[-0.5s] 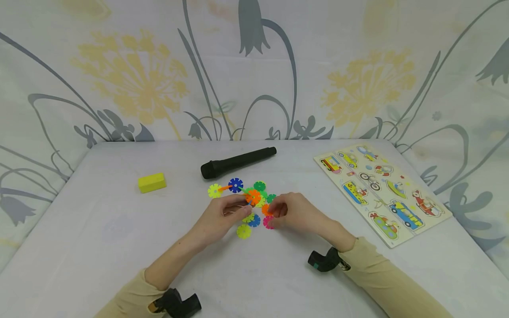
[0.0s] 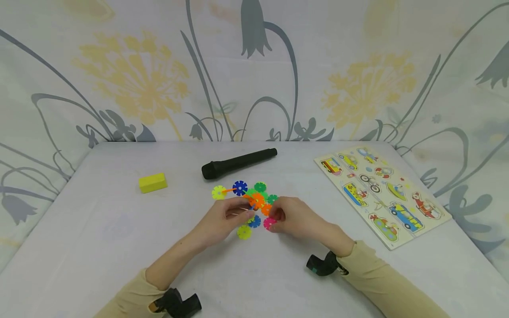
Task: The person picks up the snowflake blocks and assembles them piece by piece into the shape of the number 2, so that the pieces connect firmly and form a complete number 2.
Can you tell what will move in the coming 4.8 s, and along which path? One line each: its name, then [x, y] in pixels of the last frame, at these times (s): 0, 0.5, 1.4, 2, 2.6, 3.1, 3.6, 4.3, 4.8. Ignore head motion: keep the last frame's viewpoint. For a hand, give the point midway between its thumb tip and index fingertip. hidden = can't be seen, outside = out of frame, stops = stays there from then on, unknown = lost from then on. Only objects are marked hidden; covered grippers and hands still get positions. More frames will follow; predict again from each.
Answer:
multicolored snowflake block assembly: [248, 195] [248, 192] [244, 188] [244, 190] [245, 189] [241, 189] [245, 195] [254, 185] [254, 184]
pink snowflake block: [270, 223] [253, 218] [247, 216] [247, 215] [246, 216] [245, 216] [248, 221] [253, 209] [251, 208]
right hand: [272, 224] [257, 225] [247, 222] [247, 221] [245, 217] [245, 217] [259, 199] [267, 190] [276, 181]

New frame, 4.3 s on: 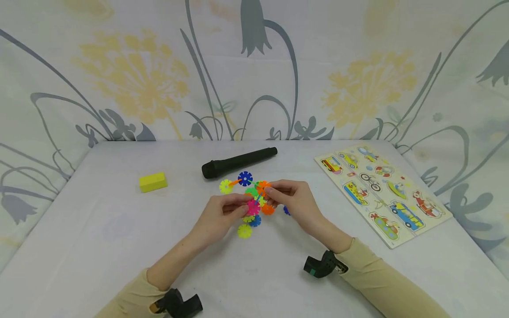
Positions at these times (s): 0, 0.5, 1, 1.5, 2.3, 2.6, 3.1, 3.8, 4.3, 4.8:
pink snowflake block: [253, 208] [252, 207] [250, 204] [250, 205] [247, 199] [248, 199] [251, 203] stops
dark blue snowflake block: [287, 210] [287, 210] [287, 210] [289, 209] [265, 198] [248, 214] stops
right hand: [267, 189] [276, 180] [290, 201] [292, 210] [268, 201] [253, 213] [250, 215] [244, 221] [243, 216] [243, 212]

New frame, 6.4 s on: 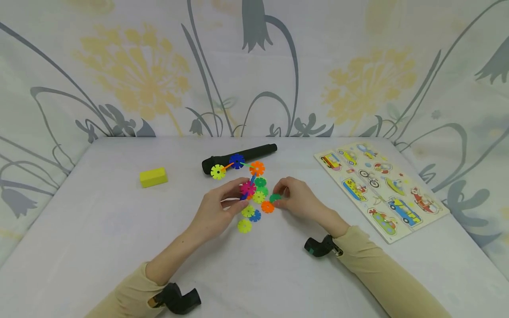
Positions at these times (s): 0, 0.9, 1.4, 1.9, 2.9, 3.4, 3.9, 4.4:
green snowflake block: [275, 199] [246, 211] [241, 216] [241, 214] [244, 215] [242, 211] [246, 213] [248, 210]
right hand: [276, 199] [251, 213] [245, 207] [245, 212] [247, 210] [248, 209] [259, 192] [262, 186]

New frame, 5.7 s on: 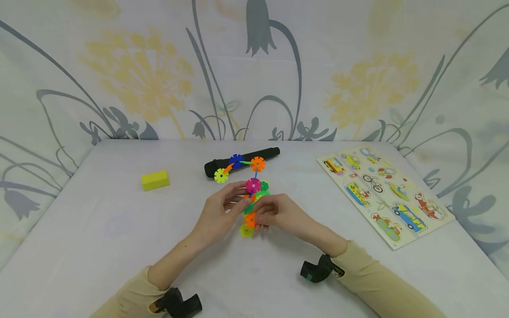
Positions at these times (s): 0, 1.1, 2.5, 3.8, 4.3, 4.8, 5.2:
multicolored snowflake block assembly: [257, 166] [258, 169] [255, 168] [253, 168] [262, 174] [271, 169] [272, 170]
pink snowflake block: [253, 185] [256, 189] [253, 188] [251, 186] [256, 192] [265, 184] [264, 185]
left hand: [253, 192] [256, 196] [255, 194] [253, 195] [256, 199] [258, 204] [258, 204]
right hand: [256, 217] [247, 221] [244, 223] [242, 218] [262, 195] [270, 186] [270, 187]

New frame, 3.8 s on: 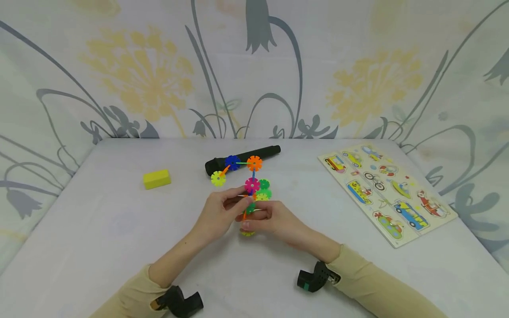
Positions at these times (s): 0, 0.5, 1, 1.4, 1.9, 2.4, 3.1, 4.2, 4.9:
multicolored snowflake block assembly: [254, 166] [263, 172] [272, 168] [272, 169] [264, 163] [261, 160] [258, 154] [259, 157] [265, 160]
pink snowflake block: [252, 185] [257, 191] [265, 183] [265, 184] [260, 177] [258, 174] [256, 168] [258, 171] [261, 174]
dark blue snowflake block: [251, 193] [256, 193] [261, 193] [261, 193] [257, 186] [254, 184] [252, 178] [255, 181] [258, 184]
green snowflake block: [251, 208] [253, 213] [256, 201] [256, 202] [253, 196] [251, 194] [250, 188] [253, 191] [255, 194]
orange snowflake block: [245, 217] [246, 221] [252, 209] [253, 210] [251, 205] [249, 201] [252, 199] stops
yellow snowflake block: [262, 197] [262, 197] [262, 197] [262, 197] [262, 197] [262, 202] [245, 218] stops
right hand: [243, 217] [263, 193] [271, 184] [270, 186] [266, 196] [267, 201] [251, 219] [249, 214] [250, 213]

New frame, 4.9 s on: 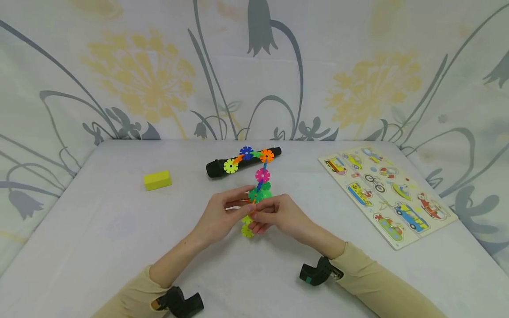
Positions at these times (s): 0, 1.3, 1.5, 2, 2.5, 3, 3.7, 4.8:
light green snowflake block: [266, 194] [266, 194] [266, 194] [266, 194] [264, 197] [264, 198] [251, 224] [244, 229]
right hand: [251, 215] [262, 198] [270, 185] [269, 193] [268, 198] [269, 198] [256, 221] [246, 225]

